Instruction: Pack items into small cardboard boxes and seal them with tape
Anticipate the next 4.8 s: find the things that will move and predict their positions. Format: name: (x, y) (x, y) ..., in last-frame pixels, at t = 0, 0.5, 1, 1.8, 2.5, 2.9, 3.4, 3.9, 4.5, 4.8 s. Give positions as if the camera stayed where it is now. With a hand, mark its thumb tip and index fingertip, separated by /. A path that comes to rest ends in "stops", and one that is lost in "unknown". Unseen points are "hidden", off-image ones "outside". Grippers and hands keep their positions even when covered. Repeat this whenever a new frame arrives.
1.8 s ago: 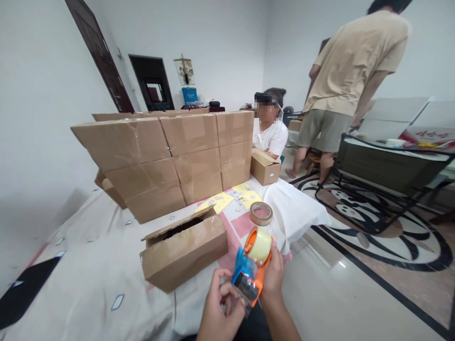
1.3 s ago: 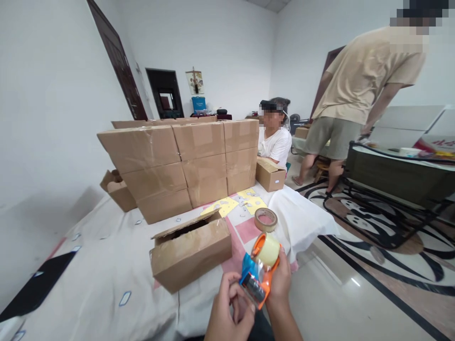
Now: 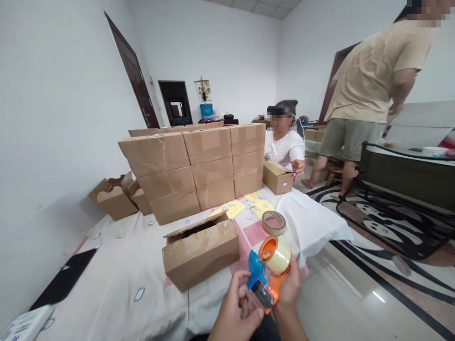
orange and blue tape dispenser: (268, 273) (269, 259) (238, 204) stops
small cardboard box: (203, 252) (203, 252) (203, 252) (203, 252) (202, 245) (202, 246) (202, 245) (202, 246) (268, 231) (297, 187)
left hand: (266, 311)/(253, 279) (251, 294)/(247, 282) (232, 273)/(232, 276) (203, 255)/(203, 252) (202, 257)/(199, 234) (207, 253)/(207, 233) (208, 249)/(207, 233) (207, 254)/(208, 239) (193, 251)/(192, 249) (188, 244)/(185, 245)
right hand: (289, 253)/(279, 247) (286, 238)/(276, 238) (234, 194)/(237, 196) (209, 252)/(209, 253) (200, 230)/(201, 233) (202, 232)/(203, 233) (202, 229)/(213, 216) (219, 232)/(219, 214) (294, 250)/(306, 224) (301, 196)/(321, 186)

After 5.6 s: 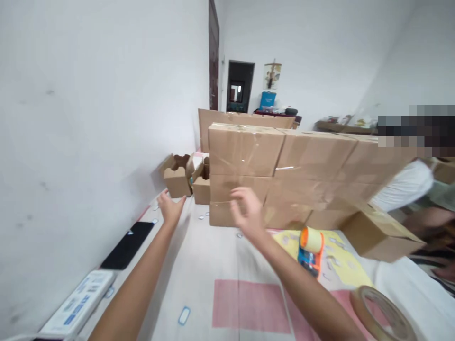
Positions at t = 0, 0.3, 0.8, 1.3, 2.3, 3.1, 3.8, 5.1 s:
small cardboard box: (178, 176) (178, 176) (178, 171) (155, 170) (262, 244) (272, 252) (273, 253) (278, 257)
blue snack packet: hidden (192, 174) (193, 175) (181, 176) (286, 306) (363, 232) (263, 265) hidden
left hand: (184, 196)/(167, 190) (183, 190)/(167, 188) (182, 188)/(163, 186) (170, 191)/(140, 186) (240, 282)/(230, 237) (241, 285)/(234, 235) (240, 288)/(232, 237) (259, 262)/(258, 242)
right hand: (236, 202)/(234, 197) (178, 193)/(183, 185) (183, 185)/(191, 182) (157, 199)/(170, 186) outside/(251, 307) (347, 252)/(354, 243) (274, 261)/(263, 263) (313, 255)/(301, 251)

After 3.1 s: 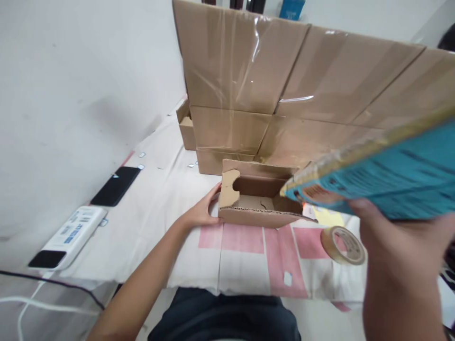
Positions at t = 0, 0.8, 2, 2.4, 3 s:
small cardboard box: (259, 197) (259, 197) (264, 201) (272, 201) (266, 202)
blue snack packet: (377, 175) (247, 206) hidden hidden hidden
left hand: (225, 221)/(223, 181) (224, 223)/(221, 182) (244, 204)/(245, 187) (272, 212)/(277, 208) (160, 123)/(177, 134)
right hand: (345, 196)/(358, 188) (259, 204)/(247, 205) (301, 201)/(289, 197) (301, 199)/(291, 195) (316, 229)/(314, 222)

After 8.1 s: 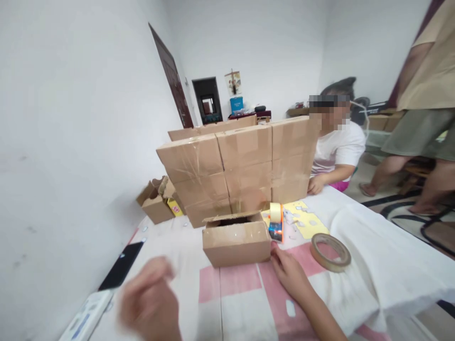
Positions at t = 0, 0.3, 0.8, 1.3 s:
left hand: (190, 259)/(192, 239) (221, 246)/(220, 231) (228, 247)/(224, 229) (234, 245)/(231, 226)
right hand: (273, 254)/(269, 253) (270, 253)/(267, 234) stops

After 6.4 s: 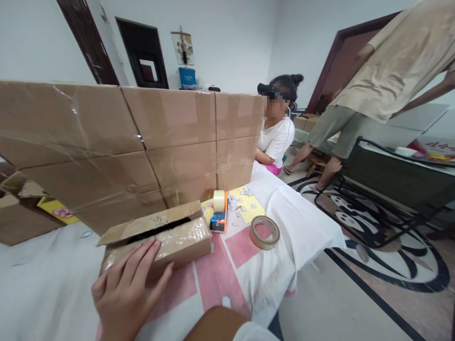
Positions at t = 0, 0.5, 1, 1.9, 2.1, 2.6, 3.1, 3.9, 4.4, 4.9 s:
orange and blue tape dispenser: (219, 210) (219, 210) (219, 210) (234, 220) (242, 238) (258, 261) (264, 257) (256, 257) (261, 256) (266, 246)
left hand: (168, 259)/(155, 239) (166, 256)/(158, 236) (167, 263)/(160, 246) (172, 258)/(175, 254) (224, 215)/(230, 201) (235, 243)/(238, 220) (240, 230)/(239, 218) (229, 214)/(236, 215) (235, 217)/(240, 219) (236, 216)/(238, 221)

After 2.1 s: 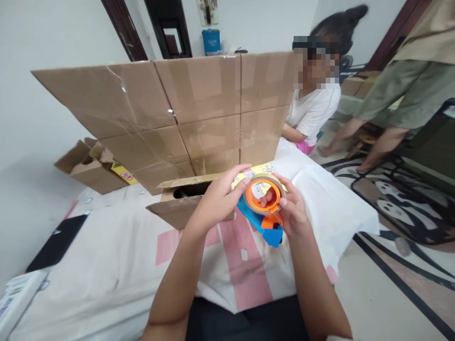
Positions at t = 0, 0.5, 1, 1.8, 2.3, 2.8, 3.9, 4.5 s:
orange and blue tape dispenser: (262, 205) (274, 222) (281, 222) (273, 221) (278, 222) (284, 214) (290, 201) (294, 200)
left hand: (246, 183)/(252, 172) (254, 205)/(259, 187) (260, 196)/(260, 187) (251, 184)/(257, 186) (256, 187)/(261, 190) (257, 186)/(259, 192) (282, 224)/(283, 209) (278, 227)/(263, 200)
right hand: (279, 198)/(275, 176) (303, 219)/(285, 179) (313, 200)/(287, 212) (297, 203)/(274, 216) unknown

